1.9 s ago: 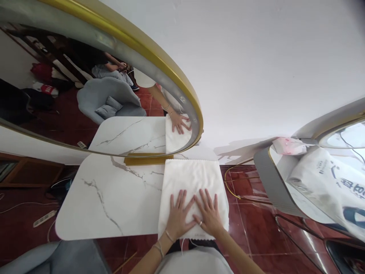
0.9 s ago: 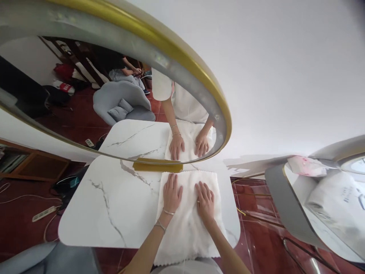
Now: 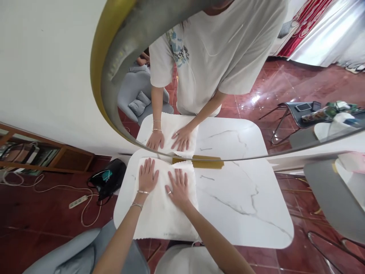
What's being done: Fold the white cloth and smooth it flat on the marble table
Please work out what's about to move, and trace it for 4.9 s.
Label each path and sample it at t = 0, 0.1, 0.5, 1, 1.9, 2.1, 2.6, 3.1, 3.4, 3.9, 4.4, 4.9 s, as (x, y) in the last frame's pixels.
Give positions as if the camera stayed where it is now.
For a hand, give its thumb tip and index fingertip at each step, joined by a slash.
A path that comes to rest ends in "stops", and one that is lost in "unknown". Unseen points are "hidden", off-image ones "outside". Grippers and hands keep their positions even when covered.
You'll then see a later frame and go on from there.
white cloth: (165, 198) (167, 199) (209, 206) (176, 205) (155, 184) (156, 182) (156, 179) (151, 179) (143, 210) (148, 201) (145, 219) (155, 198)
left hand: (157, 172)/(154, 161) (158, 172)/(156, 161) (217, 225)/(214, 205) (185, 223)/(184, 206) (155, 157)/(153, 149) (154, 154)/(153, 148) (154, 152)/(154, 148) (142, 155)/(141, 151) (132, 195)/(130, 183) (143, 190)/(138, 179) (133, 217)/(130, 204) (149, 189)/(144, 181)
right hand: (168, 188)/(170, 173) (171, 187)/(172, 173) (217, 196)/(220, 184) (187, 206)/(184, 195) (162, 160)/(167, 156) (164, 156)/(167, 154) (171, 164)/(173, 155) unknown

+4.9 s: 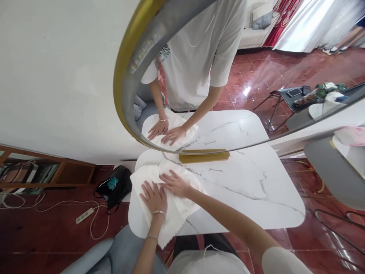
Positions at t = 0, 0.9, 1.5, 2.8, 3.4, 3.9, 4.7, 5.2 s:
white cloth: (167, 196) (209, 188) (211, 189) (267, 175) (260, 206) (205, 212) (191, 212) (201, 236)
left hand: (160, 189)/(153, 182) (207, 178)/(204, 166) (202, 174)/(202, 163) (265, 162)/(267, 151) (263, 204)/(267, 190) (200, 220)/(202, 207) (185, 188)/(184, 181) (200, 208)/(204, 207)
right hand: (166, 187)/(159, 184) (217, 178)/(210, 165) (206, 174)/(205, 161) (268, 161)/(270, 152) (265, 205)/(276, 195) (208, 209)/(209, 198) (205, 206)/(199, 193) (211, 215)/(208, 207)

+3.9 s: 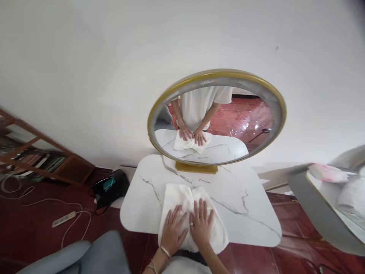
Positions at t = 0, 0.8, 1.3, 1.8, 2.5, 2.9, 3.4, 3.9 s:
white cloth: (191, 217) (178, 217) (182, 224) (206, 226) (220, 216) (222, 207) (236, 109) (223, 113)
left hand: (185, 225)/(189, 211) (177, 192)/(177, 186) (186, 202)/(190, 203) (201, 217)/(199, 212) (188, 192)/(178, 199) (182, 183)/(174, 185) (205, 51)/(207, 49) (208, 81)/(206, 70)
right hand: (194, 216)/(196, 203) (192, 214)/(188, 201) (194, 206)/(192, 199) (224, 218)/(238, 223) (260, 209)/(260, 212) (262, 202)/(266, 204) (302, 73)/(310, 67) (244, 85)/(242, 76)

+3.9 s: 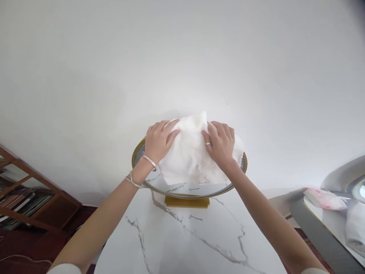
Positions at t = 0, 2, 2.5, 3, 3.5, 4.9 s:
white cloth: (193, 152) (217, 183) (220, 162) (202, 201) (205, 175) (188, 199)
right hand: (205, 132)/(204, 124) (229, 188)/(226, 189) (231, 166)/(228, 164) unknown

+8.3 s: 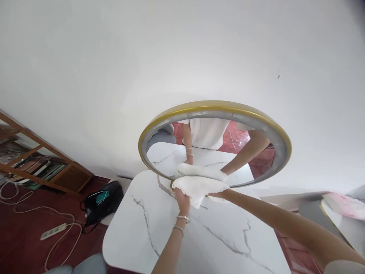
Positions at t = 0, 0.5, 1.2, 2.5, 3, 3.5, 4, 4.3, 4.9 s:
white cloth: (199, 187) (210, 220) (217, 231) (256, 252) (263, 265) (268, 267) (231, 235) (233, 226) (238, 220)
left hand: (187, 190)/(184, 184) (199, 213)/(201, 207) (198, 220)/(199, 212) (243, 234)/(241, 225) (211, 242)/(203, 250) (208, 211)/(211, 211) (217, 207)/(217, 195) (222, 195)/(218, 186) (230, 189)/(224, 192)

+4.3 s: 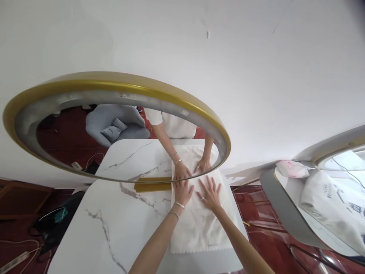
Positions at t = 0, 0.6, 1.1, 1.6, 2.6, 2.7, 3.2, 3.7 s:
white cloth: (201, 212) (207, 204) (213, 219) (209, 243) (202, 235) (201, 233) (193, 228) (172, 229)
left hand: (191, 185)/(188, 176) (200, 177)/(195, 180) (207, 197)/(208, 184) (210, 251)/(210, 227) (199, 267)/(199, 236) (191, 221)/(187, 208) (174, 196)/(174, 187) (164, 202)/(160, 189)
right hand: (199, 191)/(199, 180) (203, 176)/(205, 171) (221, 201)/(222, 189) (221, 239)/(224, 223) (210, 249)/(213, 231) (210, 236)/(213, 220) (199, 213)/(201, 199) (170, 207)/(172, 192)

